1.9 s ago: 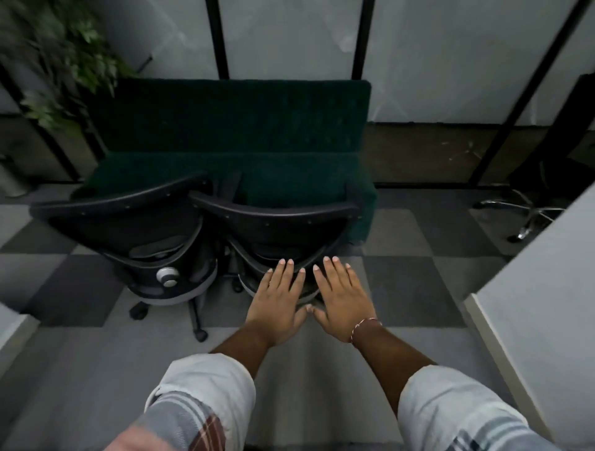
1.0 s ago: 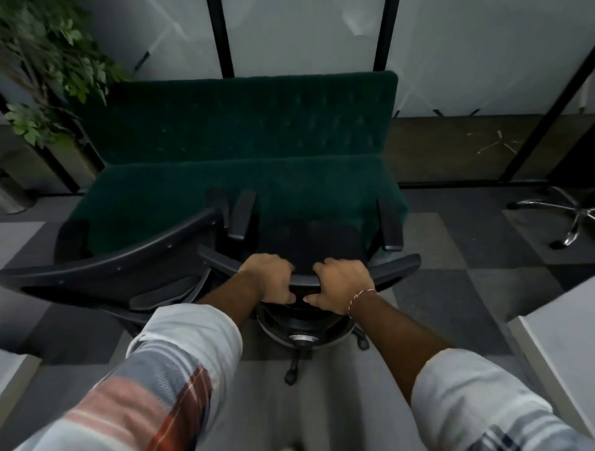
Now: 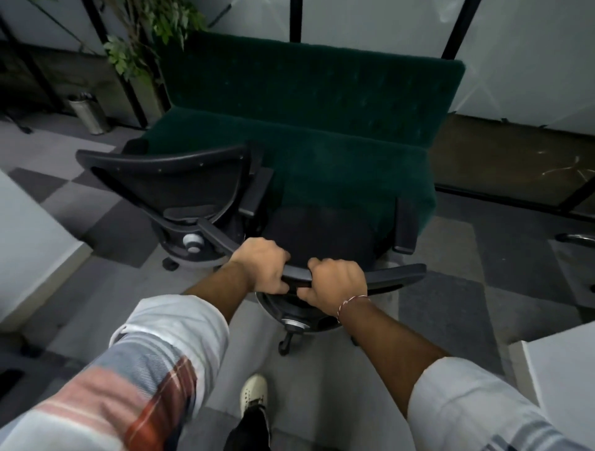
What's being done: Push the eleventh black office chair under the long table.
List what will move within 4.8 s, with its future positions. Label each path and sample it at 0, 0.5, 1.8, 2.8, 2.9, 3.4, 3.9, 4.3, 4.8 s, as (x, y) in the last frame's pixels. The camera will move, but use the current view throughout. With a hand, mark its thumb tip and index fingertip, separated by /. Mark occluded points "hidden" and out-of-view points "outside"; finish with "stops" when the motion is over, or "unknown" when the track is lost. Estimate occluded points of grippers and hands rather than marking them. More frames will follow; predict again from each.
black mesh-back office chair: (309, 266) (311, 351) outside hidden hidden hidden hidden hidden hidden
left hand: (287, 285)/(277, 270) (290, 376)/(272, 355) outside unknown
right hand: (300, 285)/(315, 271) (302, 376)/(323, 358) outside unknown

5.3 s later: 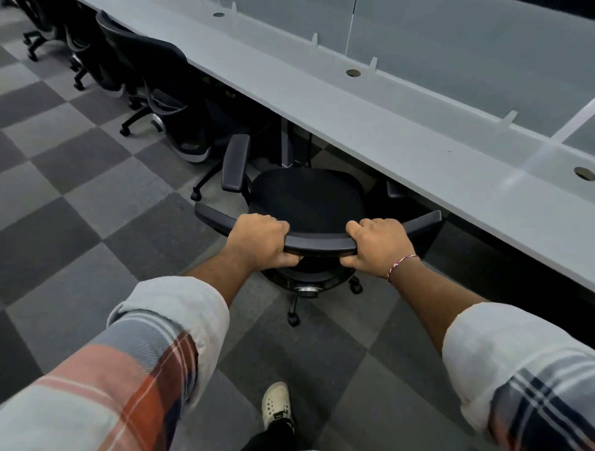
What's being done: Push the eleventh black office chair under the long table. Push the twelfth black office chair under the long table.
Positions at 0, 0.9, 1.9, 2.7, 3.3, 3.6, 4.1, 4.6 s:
black mesh-back office chair: (309, 231) (281, 277) (117, 405) (156, 322) (267, 213) (294, 183) (309, 160) (303, 163)
left hand: (301, 254)/(276, 239) (262, 296)/(239, 275) (81, 424)/(79, 386) (125, 326)/(117, 301) (245, 222)/(237, 205) (276, 187)/(270, 173) (297, 160)/(292, 144) (290, 170)/(307, 146)
right hand: (340, 255)/(355, 235) (300, 304)/(320, 288) outside/(141, 445) (153, 354)/(175, 350) (269, 238)/(293, 229) (298, 201)/(319, 193) (317, 180)/(337, 170) (311, 191)/(339, 162)

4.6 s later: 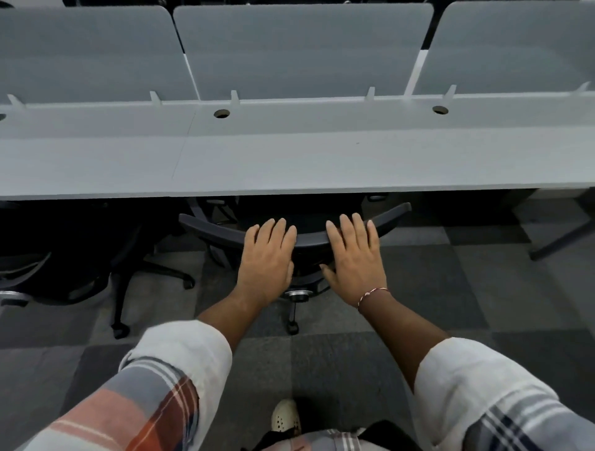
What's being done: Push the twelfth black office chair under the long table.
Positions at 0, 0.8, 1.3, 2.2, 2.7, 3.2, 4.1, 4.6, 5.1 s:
black mesh-back office chair: (297, 246) (257, 226) stops
left hand: (289, 262)/(289, 228) (457, 340)/(453, 300) (576, 343)/(580, 313) outside outside outside outside outside outside
right hand: (324, 266)/(333, 224) (485, 343)/(495, 299) (593, 359)/outside outside outside outside outside outside outside

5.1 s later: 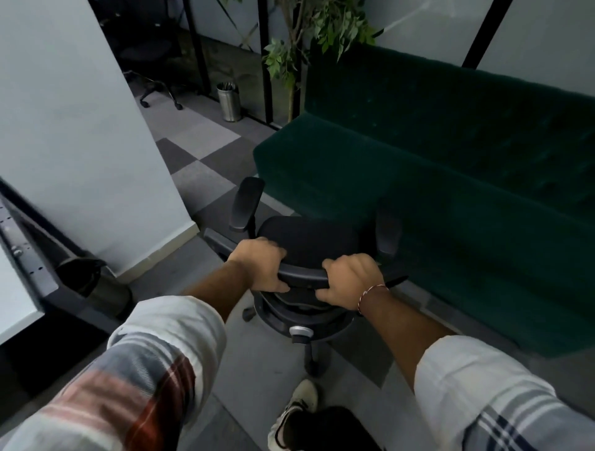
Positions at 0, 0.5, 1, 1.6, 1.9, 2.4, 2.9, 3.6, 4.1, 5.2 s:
black mesh-back office chair: (307, 270) (307, 311) (294, 375) outside outside outside outside outside outside outside
left hand: (291, 285)/(281, 264) (306, 375)/(276, 350) outside outside outside unknown
right hand: (319, 286)/(333, 273) (333, 371)/(348, 352) outside outside outside outside outside outside unknown

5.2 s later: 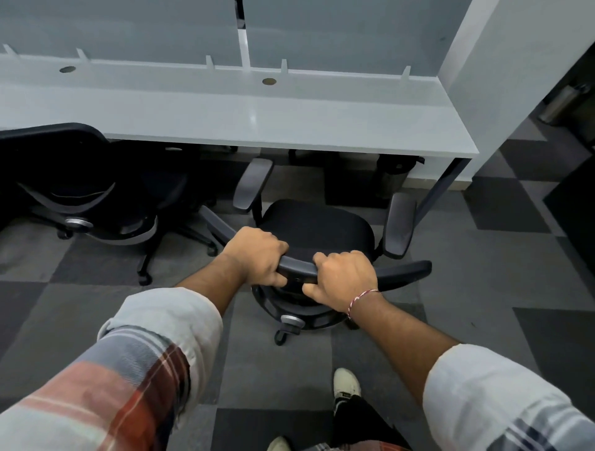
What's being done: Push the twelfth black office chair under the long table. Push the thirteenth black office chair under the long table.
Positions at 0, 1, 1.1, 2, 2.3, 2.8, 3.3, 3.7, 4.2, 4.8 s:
black mesh-back office chair: (311, 260) (332, 199) (330, 199) (326, 191) (326, 191) (326, 191) (326, 191) hidden hidden hidden
left hand: (285, 274)/(273, 257) (351, 162)/(339, 151) (352, 163)/(340, 151) (367, 237)/(359, 213) (414, 279)/(409, 251) (559, 384)/(575, 349) outside outside outside unknown
right hand: (305, 279)/(325, 268) (363, 167)/(377, 155) (363, 168)/(376, 154) (387, 234)/(404, 205) (425, 285)/(449, 259) (556, 398)/outside outside outside outside unknown

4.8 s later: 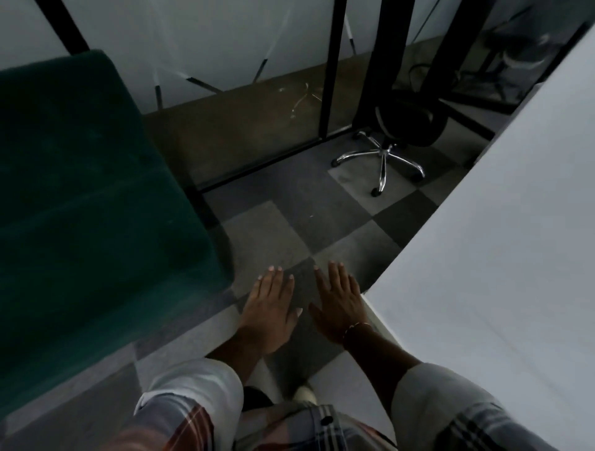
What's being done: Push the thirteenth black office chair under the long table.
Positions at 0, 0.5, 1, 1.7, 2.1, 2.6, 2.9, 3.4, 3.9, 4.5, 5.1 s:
left hand: (301, 308)/(288, 279) (327, 198)/(322, 184) (356, 155)/(354, 147) (441, 118)/(439, 116) (488, 95)/(495, 89) (553, 103)/(564, 102) outside outside outside outside outside
right hand: (305, 300)/(316, 263) (329, 201)/(343, 179) (365, 151)/(380, 137) (447, 116)/(466, 107) (494, 95)/(515, 86) (557, 109)/(580, 108) outside outside outside outside outside

